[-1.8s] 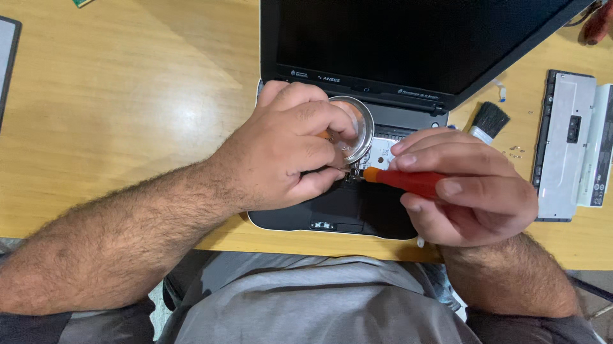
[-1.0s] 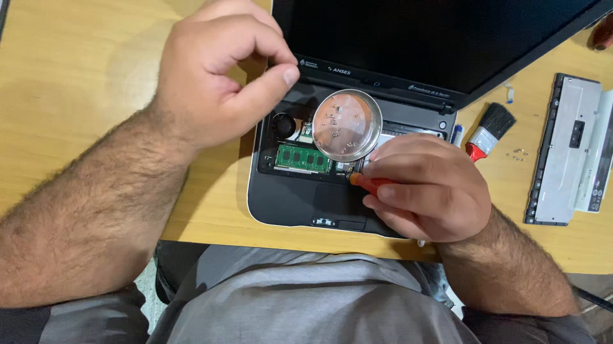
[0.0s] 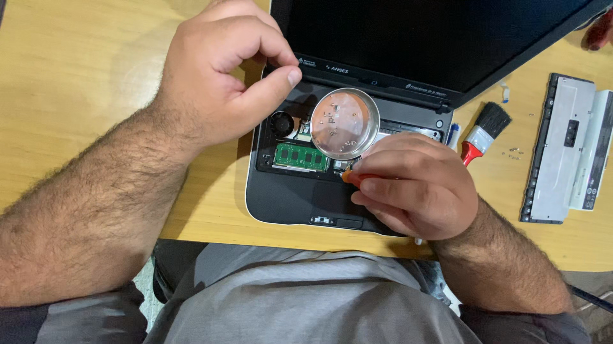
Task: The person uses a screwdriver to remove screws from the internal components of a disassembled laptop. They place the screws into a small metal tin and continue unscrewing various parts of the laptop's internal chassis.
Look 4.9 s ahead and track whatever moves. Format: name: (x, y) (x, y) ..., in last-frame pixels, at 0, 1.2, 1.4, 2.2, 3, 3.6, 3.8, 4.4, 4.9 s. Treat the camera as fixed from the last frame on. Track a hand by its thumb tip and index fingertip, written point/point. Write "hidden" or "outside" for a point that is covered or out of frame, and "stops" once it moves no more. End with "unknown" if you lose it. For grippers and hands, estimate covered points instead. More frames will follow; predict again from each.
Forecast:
right hand: (353, 196)/(364, 186) (369, 185)/(357, 171) (346, 209)/(355, 183) (351, 186)/(359, 195) (336, 203)/(362, 184) (355, 197)/(370, 186) (360, 197)/(367, 195) (356, 196)/(358, 194) (345, 190)/(368, 176)

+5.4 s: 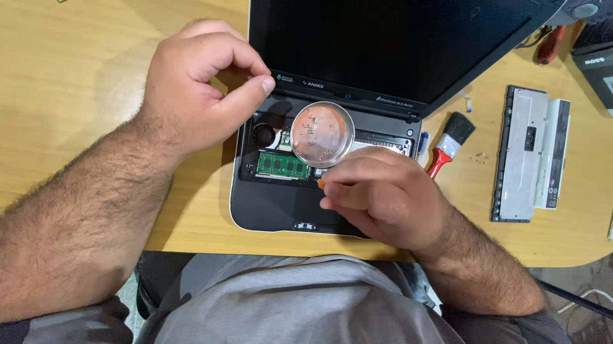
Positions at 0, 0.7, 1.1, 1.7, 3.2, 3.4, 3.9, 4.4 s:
red and orange screwdriver: (323, 184) (325, 184) (354, 188) (377, 137) (374, 152) (374, 153) (367, 158) (369, 163)
left hand: (268, 75)/(260, 82) (271, 83)/(262, 87) (283, 114)/(284, 99) (282, 132)/(289, 120) (301, 139)/(309, 129) (304, 138)/(298, 136) (298, 142)/(299, 145) (293, 141)/(293, 146)
right hand: (321, 198)/(327, 196) (321, 202)/(342, 200) (358, 207)/(368, 192) (381, 152)/(409, 144) (385, 166)/(412, 161) (382, 168)/(411, 161) (367, 175)/(391, 166) (368, 179)/(391, 171)

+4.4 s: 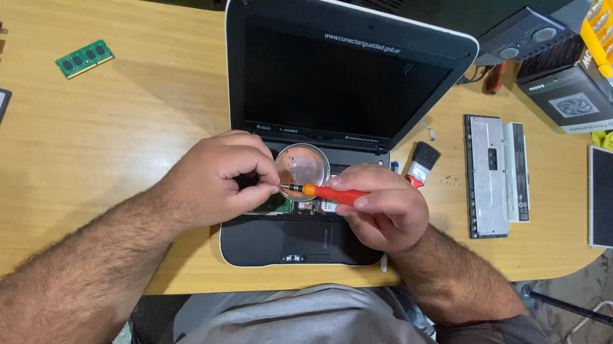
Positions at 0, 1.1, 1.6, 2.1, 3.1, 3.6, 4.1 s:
red and orange screwdriver: (339, 196) (349, 197) (342, 202) (341, 204) (341, 204) (332, 207) (331, 211)
left hand: (273, 181)/(274, 186) (283, 179)/(287, 176) (287, 185)/(291, 182) (280, 185)/(289, 188) (283, 189)/(290, 190) (292, 198)/(286, 198) (290, 209)/(292, 195)
right hand: (341, 210)/(357, 202) (353, 210)/(372, 211) (344, 216)/(362, 220) (342, 217)/(361, 219) (343, 220)/(359, 216) (349, 220)/(357, 211) (348, 222)/(359, 213)

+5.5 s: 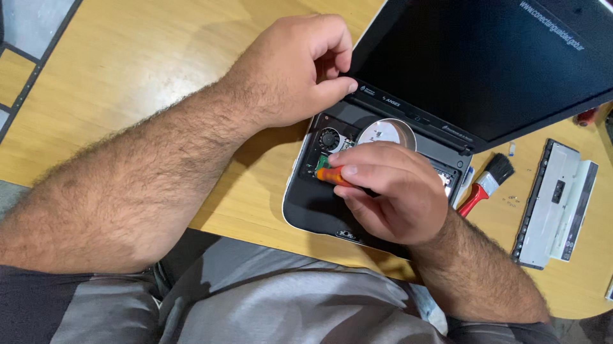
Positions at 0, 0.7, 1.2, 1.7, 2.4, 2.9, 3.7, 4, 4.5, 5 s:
red and orange screwdriver: (334, 177) (327, 174) (326, 171) (324, 173) (322, 175) (317, 173) (318, 170) (319, 171) (321, 171) (313, 170)
right hand: (340, 188)/(345, 173) (330, 188)/(338, 174) (332, 180)/(336, 168) (315, 185)/(315, 185) (311, 196)/(337, 182) (333, 178)/(330, 182) (319, 175)/(332, 173) (326, 178)/(329, 172) (312, 194)/(334, 172) (314, 181)/(326, 172)

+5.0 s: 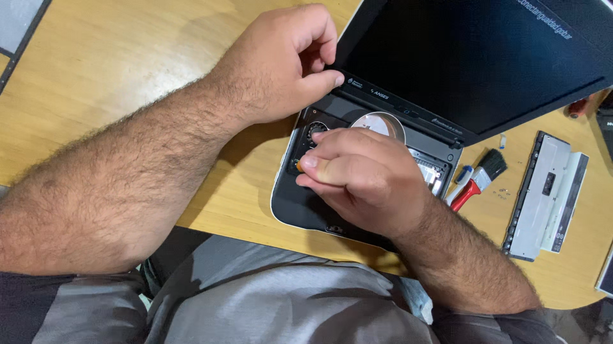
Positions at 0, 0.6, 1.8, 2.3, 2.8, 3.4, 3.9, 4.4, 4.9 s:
red and orange screwdriver: (300, 166) hidden (451, 184) (543, 175) (511, 181) (505, 177) (465, 183) outside (573, 195)
small round metal tin: (379, 126) (379, 126) (379, 126) (385, 145) (372, 145) (361, 159) (366, 174) stops
left hand: (335, 78)/(322, 64) (334, 77)/(323, 62) (328, 78)/(317, 65) (349, 184)/(392, 123) (351, 184)/(391, 124) (337, 200)/(378, 134) (328, 219)/(388, 143) (345, 125)/(345, 102) (314, 28)/(309, 35)
right hand: (301, 178)/(312, 168) (301, 183)/(306, 178) (445, 219)/(441, 206) (546, 165)/(579, 160) (501, 174)/(528, 167) (494, 180)/(527, 164) (465, 197)/(488, 181) outside/(612, 222) (594, 216)/outside

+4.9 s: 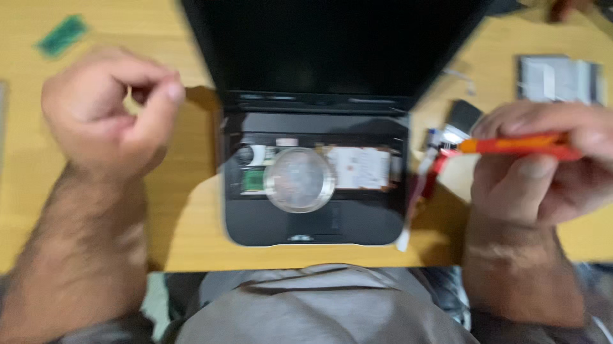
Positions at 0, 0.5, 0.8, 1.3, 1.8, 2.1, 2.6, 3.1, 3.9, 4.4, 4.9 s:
red and orange screwdriver: (512, 145) (465, 140) (457, 131) (428, 135) (373, 162) (353, 168) (335, 172) (325, 173) (330, 170) (354, 158) (357, 157)
left hand: (175, 71)/(171, 81) (193, 117)/(193, 118) (269, 169)/(269, 152) (263, 143)/(258, 142) (286, 133)/(291, 129) (281, 148)/(285, 141) (269, 147)/(273, 142) (266, 155)/(283, 151) (271, 164)/(282, 164) (298, 178)/(294, 170) (295, 164)/(294, 164)
right hand: (547, 164)/(584, 139) (483, 145)/(465, 126) (472, 135)/(455, 116) (439, 133)/(460, 115) (370, 173)/(403, 148) (355, 180)/(371, 154) (341, 182)/(345, 159) (329, 185)/(336, 165) (339, 179)/(343, 155) (367, 164)/(385, 142) (372, 165)/(389, 139)

